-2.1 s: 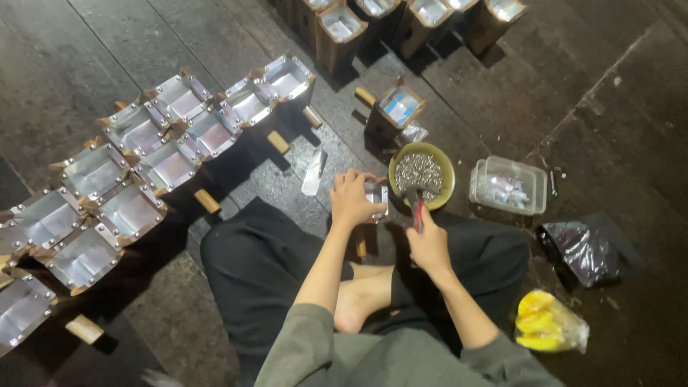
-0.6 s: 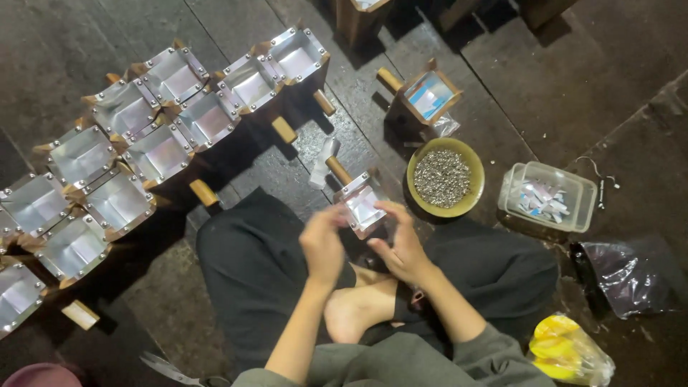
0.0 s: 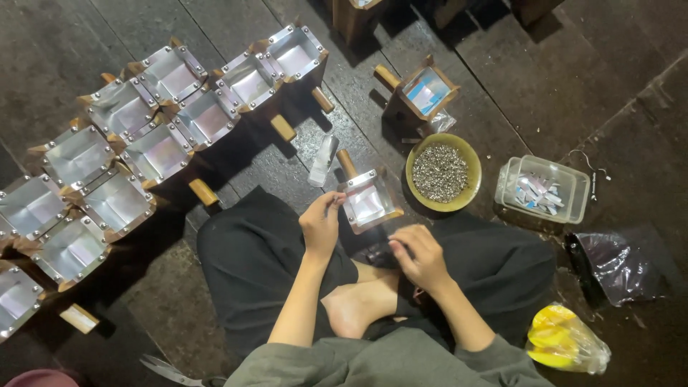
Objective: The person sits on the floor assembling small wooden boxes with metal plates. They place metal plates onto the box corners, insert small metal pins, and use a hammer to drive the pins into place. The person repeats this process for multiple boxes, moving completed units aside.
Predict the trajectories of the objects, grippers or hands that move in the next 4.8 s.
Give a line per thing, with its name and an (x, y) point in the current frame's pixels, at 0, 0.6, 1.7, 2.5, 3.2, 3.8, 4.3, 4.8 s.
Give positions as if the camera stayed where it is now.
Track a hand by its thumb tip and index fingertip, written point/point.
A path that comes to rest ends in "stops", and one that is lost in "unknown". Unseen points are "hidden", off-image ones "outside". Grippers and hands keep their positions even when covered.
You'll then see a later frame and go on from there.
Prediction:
wooden box with metal lining and peg handle: (368, 202) (368, 202) (368, 202) (368, 202) (368, 202) (368, 202) (363, 217) (371, 206)
claw hammer with red and black handle: (402, 275) hidden hidden (386, 261) (376, 225) (437, 252) (375, 269) (379, 264)
left hand: (344, 197)/(343, 195) (338, 194)/(336, 190) (336, 193)/(335, 191) (336, 195)/(335, 188) (341, 193)/(342, 193) (336, 199)/(339, 188) (354, 213)/(345, 190) (355, 192)/(348, 181)
right hand: (390, 242)/(389, 238) (371, 244)/(380, 239) (335, 209)/(339, 203) (391, 281)/(395, 279) (375, 245)/(372, 232) (430, 276)/(428, 249) (381, 277)/(377, 284) (426, 187)/(430, 182)

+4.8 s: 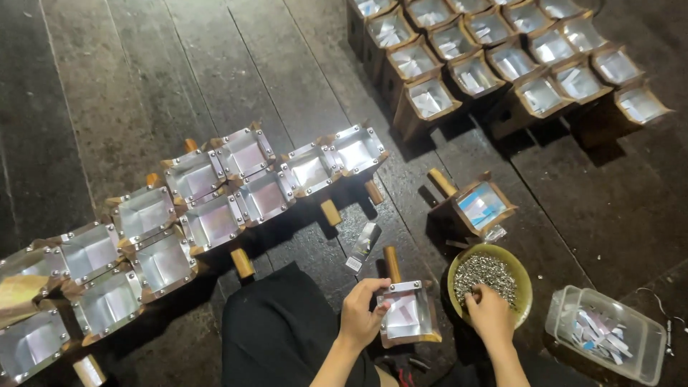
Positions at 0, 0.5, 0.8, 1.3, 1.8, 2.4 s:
left hand: (394, 302)/(388, 284) (393, 303)/(397, 297) (393, 303)/(401, 295) (380, 299)/(374, 288) (382, 299)/(375, 291) (378, 295)/(364, 292)
right hand: (470, 298)/(475, 292) (481, 289)/(483, 293) (477, 287)/(477, 287) (482, 280)/(484, 274) (414, 306)/(410, 294) (387, 300)/(381, 296)

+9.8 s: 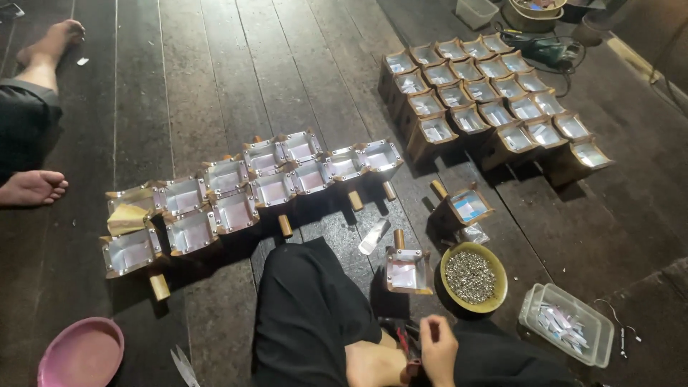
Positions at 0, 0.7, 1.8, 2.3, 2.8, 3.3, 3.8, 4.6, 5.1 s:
claw hammer with red and black handle: (405, 342) (406, 339) (407, 282) (410, 284) (413, 285) (411, 287) (415, 281) (430, 280) (439, 313)
left hand: (381, 369)/(366, 372) (387, 313)/(372, 314) (394, 269)/(392, 251) (394, 269)/(392, 251) (394, 269)/(393, 252) (393, 272)/(392, 255) (398, 293)/(396, 243) stops
right hand: (422, 325)/(423, 323) (393, 343)/(405, 350) (409, 308)/(413, 280) (410, 308)/(416, 283) (410, 305)/(419, 280) (409, 307)/(419, 283) (412, 305)/(419, 279) (422, 297)/(435, 280) (430, 339)/(433, 318)

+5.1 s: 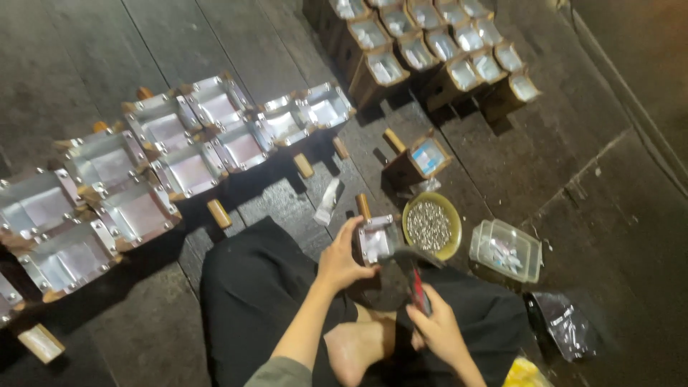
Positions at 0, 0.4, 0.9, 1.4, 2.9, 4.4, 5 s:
claw hammer with red and black handle: (417, 286) (385, 309) (373, 306) stops
left hand: (372, 271)/(359, 219) (381, 278)/(355, 230) (362, 240)/(358, 228) (365, 234)/(356, 221) (302, 220)/(315, 222) (316, 234)/(320, 234) (322, 244)/(319, 240)
right hand: (411, 313)/(409, 290) (386, 318)/(379, 316) (401, 267)/(399, 257) (377, 248)/(378, 239) (441, 265)/(439, 257) (390, 243)/(389, 238) (395, 254)/(392, 245)

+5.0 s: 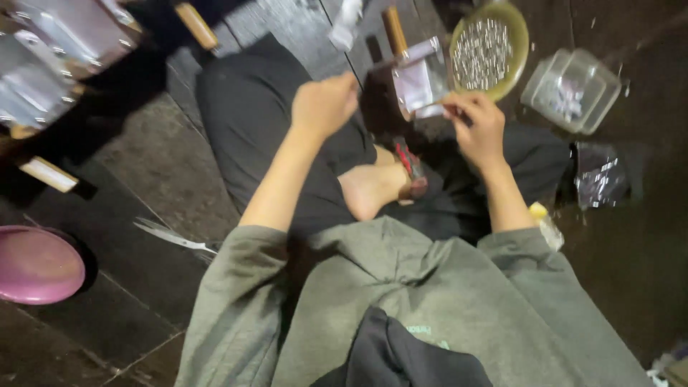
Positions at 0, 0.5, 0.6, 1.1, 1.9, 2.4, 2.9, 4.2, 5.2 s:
wooden box with metal lining and peg handle: (420, 82) (420, 82) (420, 82) (420, 82) (420, 82) (426, 90) (422, 92) (402, 88) (403, 95)
small metal strip: (430, 111) (434, 100) (439, 104) hidden hidden (439, 117) (454, 119) (429, 109) (440, 87)
left hand: (351, 95)/(347, 89) (384, 269)/(386, 256) (390, 260)/(393, 255) (395, 216)/(393, 206) (378, 189)/(390, 191) (441, 145)/(444, 131) (455, 130)/(454, 126) (442, 124)/(438, 117) (453, 75)/(458, 75)
right hand: (446, 116)/(444, 103) (450, 113)/(451, 103) (454, 118)/(454, 109) (420, 142)/(417, 138) (428, 147)/(430, 132) (462, 123)/(458, 114) (458, 116)/(453, 115) (428, 109)/(436, 92) (422, 100)/(431, 82)

